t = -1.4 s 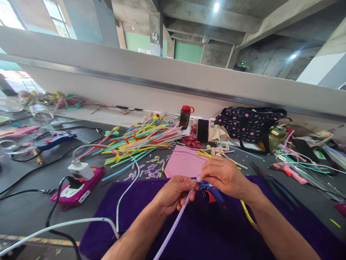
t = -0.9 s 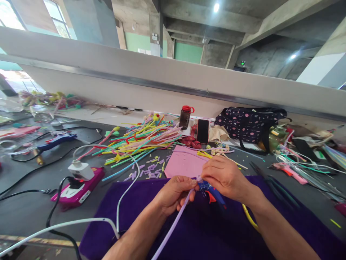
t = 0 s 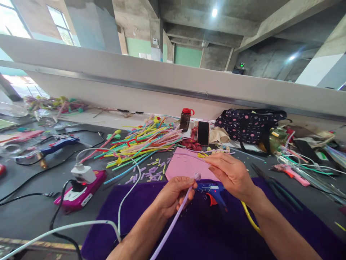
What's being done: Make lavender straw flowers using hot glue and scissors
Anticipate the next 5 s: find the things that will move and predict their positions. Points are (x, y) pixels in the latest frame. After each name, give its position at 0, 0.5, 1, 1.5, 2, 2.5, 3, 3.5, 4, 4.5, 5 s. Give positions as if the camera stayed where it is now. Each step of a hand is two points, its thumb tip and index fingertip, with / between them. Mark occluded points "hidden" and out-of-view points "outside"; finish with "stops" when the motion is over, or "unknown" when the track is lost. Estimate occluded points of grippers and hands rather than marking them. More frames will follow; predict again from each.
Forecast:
lavender straw flower: (177, 215) (185, 211) (187, 209) (186, 209) (186, 209) (186, 209) (180, 206) (179, 207) (171, 212) (176, 214) (176, 214)
left hand: (194, 181)/(197, 187) (191, 176)/(193, 182) (193, 179)/(190, 183) (193, 178)/(191, 184) (194, 178)/(191, 184) (194, 178)/(192, 184) (187, 174)/(189, 180) (187, 174)/(190, 182) (190, 178)/(191, 187) (193, 180)/(193, 188) (193, 180)/(193, 189)
right hand: (211, 169)/(203, 162) (206, 171)/(201, 169) (198, 177)/(198, 180) (198, 176)/(197, 179) (199, 173)/(199, 179) (198, 173)/(199, 180) (201, 172)/(199, 181) (200, 172)/(199, 169) (199, 170)/(194, 168) (196, 175)/(193, 172) (196, 174)/(192, 171)

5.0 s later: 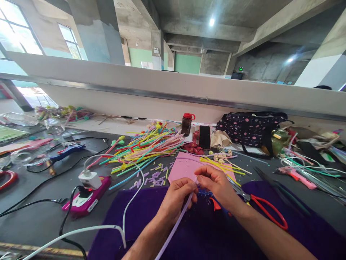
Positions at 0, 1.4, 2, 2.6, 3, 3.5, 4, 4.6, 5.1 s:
lavender straw flower: (180, 218) (197, 212) (200, 212) (197, 213) (193, 213) (190, 213) (186, 210) (185, 211) (182, 210)
left hand: (196, 184)/(196, 193) (191, 181)/(192, 188) (191, 181)/(191, 187) (197, 185)/(195, 189) (196, 184)/(195, 189) (197, 184)/(195, 189) (190, 180)/(192, 184) (190, 180)/(192, 185) (186, 178)/(189, 183)
right hand: (199, 178)/(195, 175) (191, 186)/(191, 197) (197, 178)/(196, 182) (199, 177)/(198, 179) (199, 177)/(199, 181) (202, 174)/(199, 178) (204, 177)/(198, 171) (201, 183)/(193, 176) (203, 181)/(198, 177)

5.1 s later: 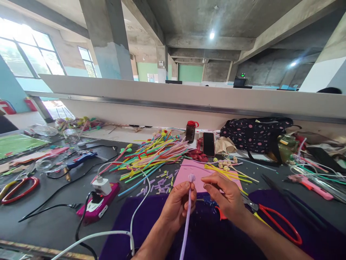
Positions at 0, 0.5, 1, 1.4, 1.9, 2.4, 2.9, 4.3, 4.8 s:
lavender straw flower: (188, 216) (185, 229) (197, 231) (202, 230) (202, 228) (200, 227) (189, 229) (185, 228) (190, 225)
left hand: (191, 184)/(194, 190) (188, 181)/(192, 187) (198, 189)/(198, 193) (206, 195)/(204, 201) (207, 195)/(206, 202) (205, 193)/(203, 199) (193, 185)/(192, 190) (189, 184)/(190, 188) (187, 184)/(188, 188)
right hand: (208, 188)/(202, 184) (210, 186)/(205, 184) (216, 189)/(211, 185) (212, 191)/(209, 190) (211, 189)/(209, 191) (215, 188)/(212, 192) (218, 182)/(215, 186) (269, 227)/(264, 207) unknown

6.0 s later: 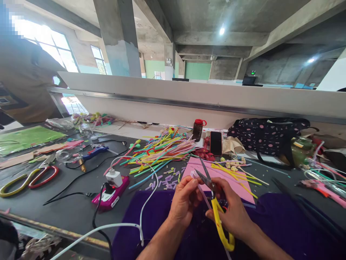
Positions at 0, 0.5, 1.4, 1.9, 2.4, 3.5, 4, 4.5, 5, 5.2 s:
lavender straw flower: (209, 208) (217, 215) (218, 215) (218, 215) (218, 214) (218, 215) (218, 215) (212, 211) (203, 212) (202, 216)
scissors with red and yellow handles: (215, 202) (212, 202) (213, 201) (212, 201) (213, 201) (215, 202) (215, 202) (220, 203) (271, 209) (275, 217)
left hand: (197, 180)/(198, 185) (202, 183)/(202, 186) (202, 182)/(202, 187) (200, 181)/(201, 186) (200, 182)/(201, 186) (201, 183)/(201, 187) (201, 182)/(200, 187) (198, 180)/(197, 184) (197, 182)/(199, 188) (199, 184)/(202, 193)
right hand: (213, 211)/(211, 182) (209, 210)/(210, 182) (209, 208)/(210, 182) (208, 209)/(209, 183) (208, 210)/(210, 184) (209, 209)/(210, 185) (210, 209)/(210, 186) (214, 206)/(215, 185) (270, 213)/(272, 194) (282, 224)/(277, 207)

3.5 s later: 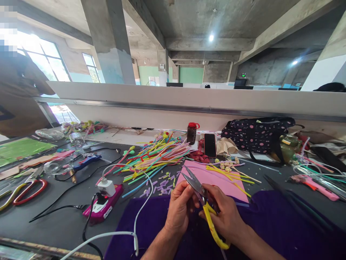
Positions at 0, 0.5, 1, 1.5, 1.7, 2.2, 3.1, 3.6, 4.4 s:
lavender straw flower: (210, 217) (210, 216) (204, 213) (195, 215) (194, 219) (196, 224) (196, 225) (194, 226) (207, 223)
scissors with red and yellow handles: (207, 204) (207, 204) (212, 205) (263, 206) (268, 214) stops
left hand: (193, 186)/(194, 190) (192, 185)/(193, 190) (190, 183)/(190, 187) (189, 186)/(191, 191) (190, 188)/(194, 196) (198, 193)/(200, 203) (201, 195)/(204, 203) (201, 195)/(204, 203) (199, 190)/(199, 195)
right hand: (202, 212)/(202, 188) (203, 212)/(203, 189) (207, 208)/(207, 187) (262, 210)/(263, 192) (274, 221)/(269, 204) (230, 201)/(220, 186) (211, 197)/(200, 187) (211, 196)/(200, 188) (199, 201)/(201, 203)

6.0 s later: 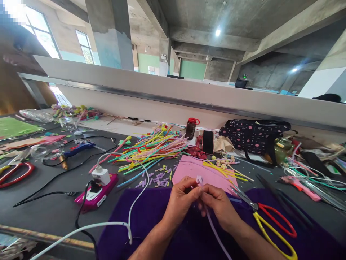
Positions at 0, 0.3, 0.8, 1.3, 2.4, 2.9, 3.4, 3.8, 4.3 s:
lavender straw flower: (209, 219) (213, 218) (215, 218) (227, 212) (215, 226) (213, 225) (212, 220) (200, 222) (195, 226)
left hand: (203, 189)/(204, 189) (198, 183)/(199, 180) (194, 181)/(193, 173) (166, 166)/(170, 169) (194, 183)/(196, 182) (192, 179)/(196, 181) (202, 192)/(203, 194) (201, 189)/(199, 193) (205, 194)/(202, 197)
right hand: (200, 192)/(199, 201) (204, 188)/(201, 196) (206, 186)/(204, 195) (218, 174)/(216, 180) (202, 197)/(201, 208) (202, 198)/(200, 209) (203, 193)/(202, 208) (207, 191)/(204, 190) (210, 196)/(201, 187)

